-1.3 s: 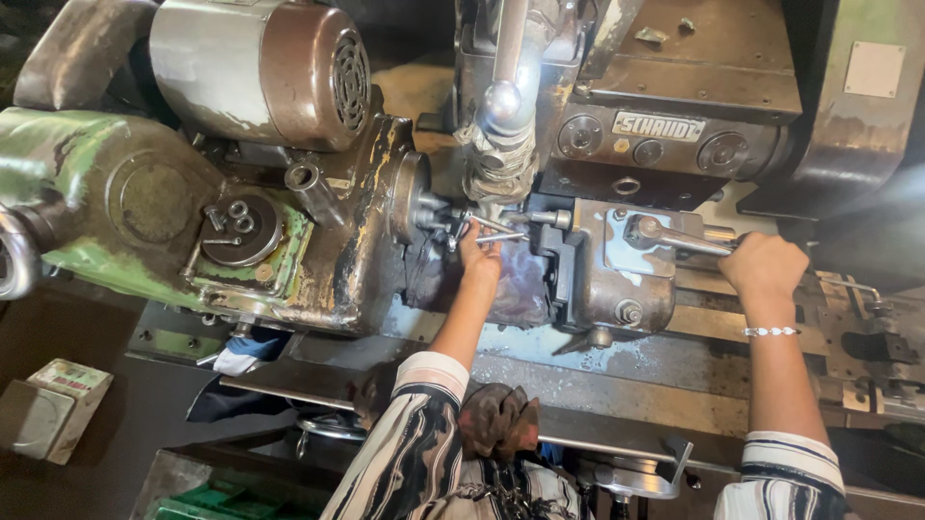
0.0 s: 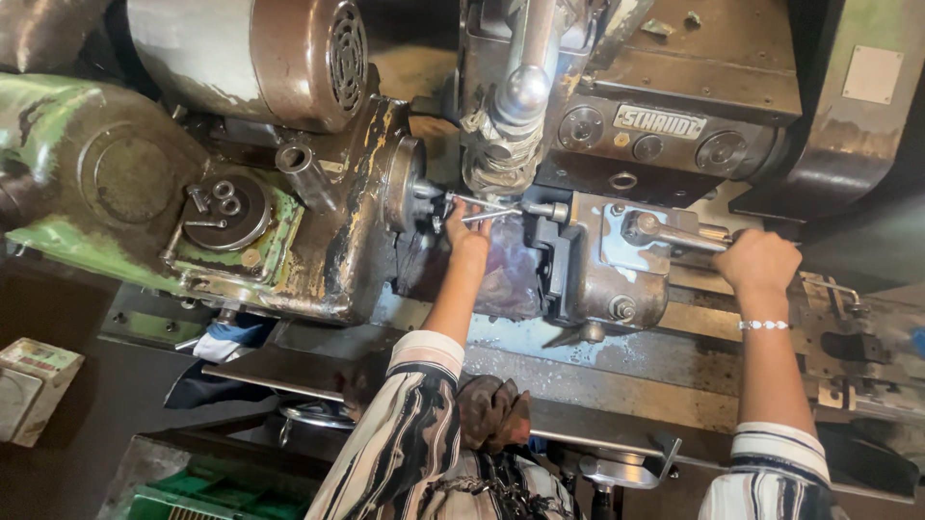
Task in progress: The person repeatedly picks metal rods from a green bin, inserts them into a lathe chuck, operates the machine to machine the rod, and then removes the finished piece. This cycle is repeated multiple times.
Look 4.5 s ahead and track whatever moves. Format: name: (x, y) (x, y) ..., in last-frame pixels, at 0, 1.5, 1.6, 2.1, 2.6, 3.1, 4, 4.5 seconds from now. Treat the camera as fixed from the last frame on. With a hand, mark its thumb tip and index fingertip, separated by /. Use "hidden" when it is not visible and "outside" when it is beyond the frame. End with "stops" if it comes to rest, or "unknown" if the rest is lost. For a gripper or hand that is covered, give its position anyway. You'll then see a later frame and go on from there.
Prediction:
metal rod: (486, 215) (460, 239) (459, 249) (286, 425) (267, 519) outside outside outside
metal drive dog clamp: (438, 222) (426, 225) (425, 227) (250, 433) (278, 511) outside (308, 503) outside
left hand: (454, 186)/(456, 185) (429, 194)/(446, 197) (432, 194)/(447, 199) (281, 428)/(259, 416) (291, 502)/(271, 518) outside outside outside
right hand: (718, 250)/(739, 246) (861, 518)/(861, 513) (753, 486)/(772, 478) (518, 439)/(518, 422) (318, 477)/(311, 493) outside (309, 501)/(324, 494) outside

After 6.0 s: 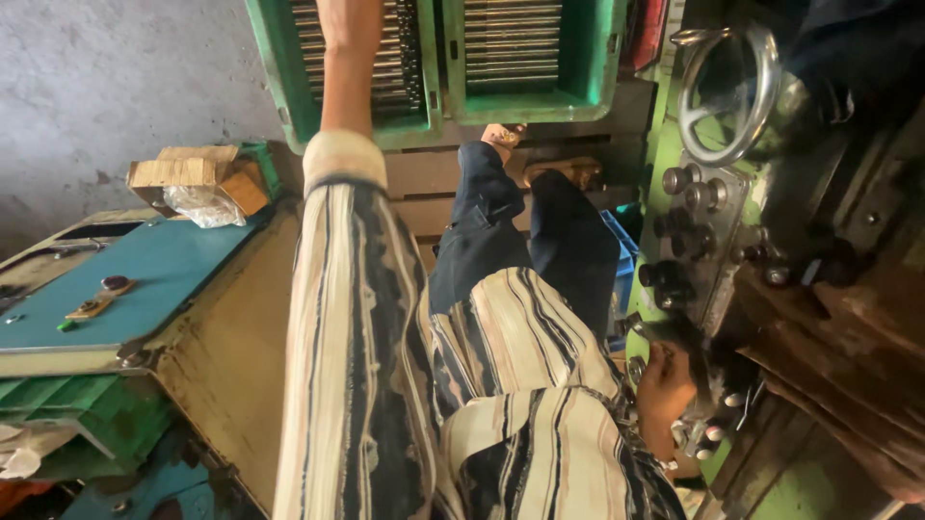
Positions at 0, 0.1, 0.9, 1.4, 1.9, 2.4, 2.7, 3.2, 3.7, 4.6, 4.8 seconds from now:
metal rod: hidden hidden (709, 322) (739, 416) (675, 429) (753, 277) (751, 289) (749, 307) (746, 322) outside outside
metal drive dog clamp: (639, 326) (646, 326) (730, 322) (740, 402) (667, 424) (761, 278) (764, 298) (769, 327) (773, 353) outside outside
right hand: (657, 339)/(663, 337) (651, 329)/(656, 329) (729, 355)/(742, 355) (763, 426)/(724, 413) (643, 379)/(637, 405) (811, 393)/(778, 373) (736, 319)/(731, 315) (719, 329)/(725, 326) (796, 392)/(817, 397) outside outside

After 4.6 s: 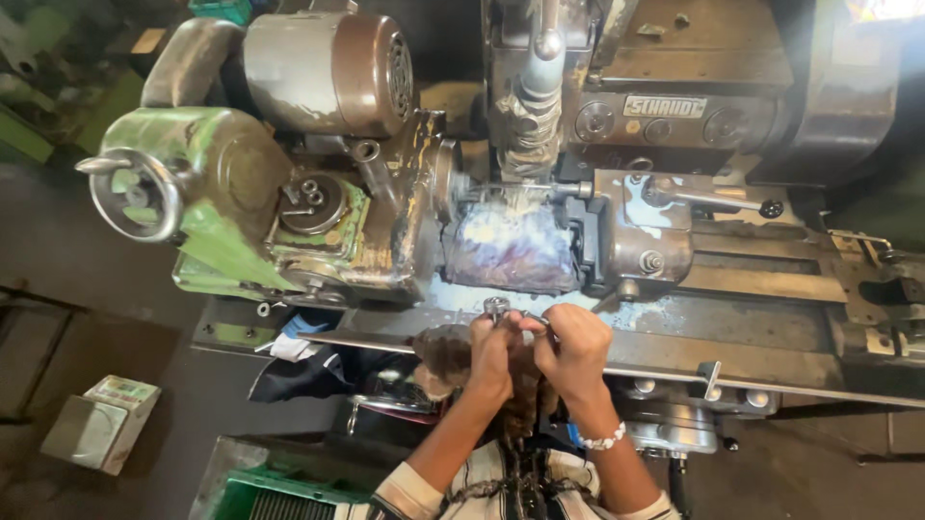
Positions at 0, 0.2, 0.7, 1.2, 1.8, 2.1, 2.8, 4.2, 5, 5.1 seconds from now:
tailstock lever with black knob: (714, 202) (714, 202) (719, 183) (714, 195) (716, 187) (716, 186) (715, 185) (721, 193) stops
metal rod: (517, 188) (517, 188) (517, 188) (523, 204) (529, 208) (528, 209) (519, 203) (518, 207) (389, 304) (354, 388)
metal rod: (496, 321) (531, 303) (538, 209) (527, 189) (534, 187) (534, 187) (521, 182) (530, 181) stops
metal drive dog clamp: (500, 309) (535, 292) (518, 188) (498, 174) (510, 179) (508, 178) (497, 175) stops
metal drive dog clamp: (483, 191) (483, 191) (483, 191) (487, 202) (491, 217) (489, 216) (480, 210) (479, 214) (389, 296) (354, 384)
left hand: (518, 314)/(520, 326) (553, 286)/(547, 304) (534, 167)/(531, 165) (522, 147)/(524, 151) (513, 164)/(510, 163) (515, 160)/(507, 164) (500, 158)/(499, 159) (492, 166)/(495, 164) (407, 293)/(381, 293) (364, 371)/(345, 383)
right hand: (538, 321)/(553, 328) (568, 288)/(585, 306) (713, 184)/(754, 167) (747, 187)/(752, 193) (744, 184)/(760, 180) (747, 182)/(759, 182) (742, 183)/(758, 181) (768, 215)/(798, 207) (597, 365)/(604, 359) (543, 405)/(545, 399)

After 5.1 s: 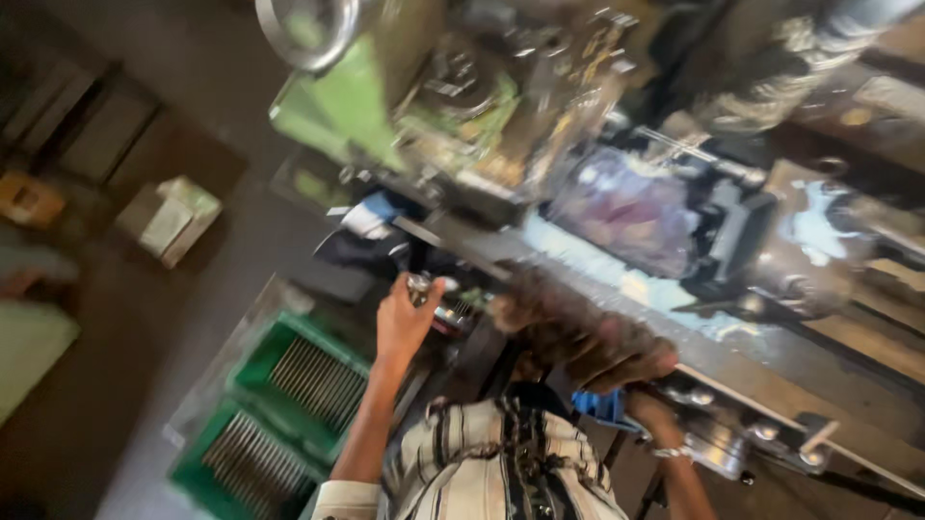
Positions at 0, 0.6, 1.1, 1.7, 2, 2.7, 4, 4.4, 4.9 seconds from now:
metal rod: (418, 287) (365, 383) (316, 421) (330, 422) (323, 420) hidden hidden hidden hidden
metal rod: hidden hidden hidden hidden hidden hidden (247, 468) (351, 429) (374, 442)
metal drive dog clamp: (419, 285) (366, 382) (355, 429) (438, 416) (477, 468) (461, 466) (448, 468) (361, 407) (385, 435)
left hand: (447, 282)/(422, 285) (387, 365)/(375, 391) (362, 412)/(354, 422) (348, 424)/(337, 403) (324, 406)/(333, 395) (226, 480)/(215, 452) (251, 465)/(249, 460) (340, 421)/(360, 418) (369, 427)/(383, 440)
right hand: (598, 380)/(600, 374) (402, 368)/(389, 380) (353, 407)/(357, 440) (438, 411)/(446, 410) (477, 461)/(487, 460) (461, 455)/(469, 450) (448, 460)/(454, 455) (378, 414)/(383, 411) (397, 457)/(403, 453)

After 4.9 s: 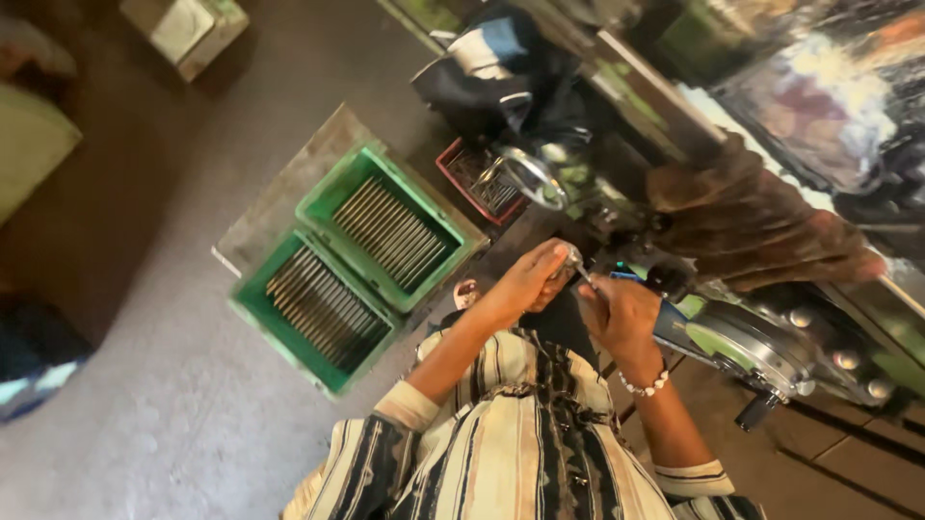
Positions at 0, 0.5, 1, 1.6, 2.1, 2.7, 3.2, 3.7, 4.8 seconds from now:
metal rod: (558, 264) (678, 276) (685, 256) (702, 197) (731, 184) (889, 101) (878, 152) outside outside
metal drive dog clamp: hidden hidden hidden hidden hidden hidden hidden outside (913, 18)
metal drive dog clamp: (574, 259) (683, 283) (710, 317) (771, 148) (804, 148) outside outside outside outside
left hand: (559, 247)/(565, 265) (696, 301)/(701, 255) (725, 320)/(760, 287) (731, 131)/(715, 177) (779, 135)/(761, 173) outside/(904, 118) outside/(918, 133) outside outside
right hand: (585, 284)/(598, 279) (706, 286)/(686, 300) (693, 301)/(703, 320) (814, 170)/(834, 162) (829, 185)/(864, 184) outside outside outside outside

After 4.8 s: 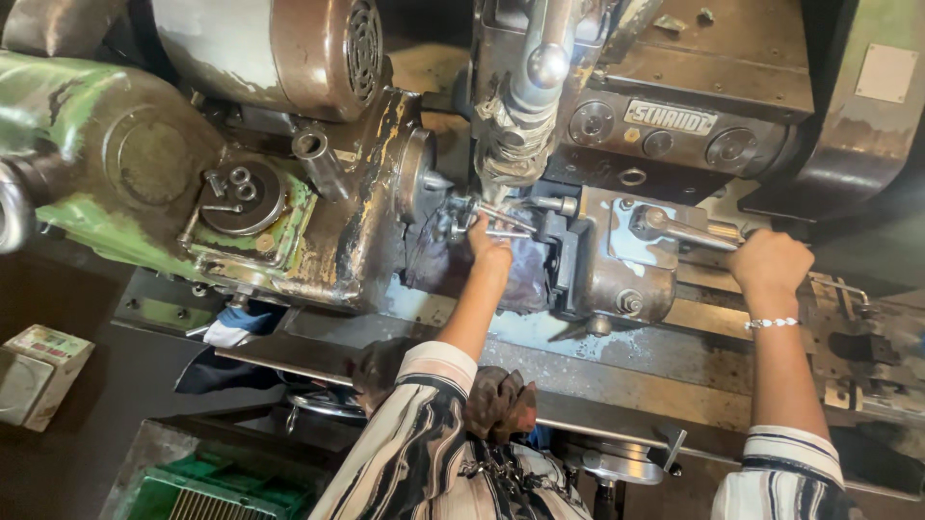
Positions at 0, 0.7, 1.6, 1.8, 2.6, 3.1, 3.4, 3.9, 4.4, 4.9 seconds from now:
metal rod: (502, 234) (498, 227) (501, 227) (496, 222) (487, 209) (485, 210) (482, 213) (452, 246) (215, 457) (228, 512)
metal rod: (504, 217) (504, 211) (505, 211) (500, 207) (495, 196) stops
metal drive dog clamp: (460, 230) (454, 225) (457, 220) (453, 218) (444, 206) (440, 211) (439, 214) (426, 218) (205, 456) outside
metal drive dog clamp: (476, 204) (472, 201) (475, 198) (470, 195) (461, 186) (455, 189) (453, 193) (453, 193) (453, 193) hidden
left hand: (476, 189)/(477, 185) (475, 188)/(475, 186) (477, 190)/(477, 188) (471, 186)/(472, 184) (462, 173)/(461, 174) (460, 180)/(461, 175) (451, 183)/(460, 176) (441, 200)/(450, 202) (232, 442)/(217, 437) (239, 493)/(235, 494)
right hand: (724, 251)/(751, 248) (728, 247)/(753, 247) (727, 250)/(752, 248) (727, 248)/(751, 247) (728, 248)/(751, 245) (717, 273)/(739, 275) (718, 258)/(765, 256) (646, 442)/(647, 441) (472, 430)/(480, 432) (201, 495)/(199, 515)

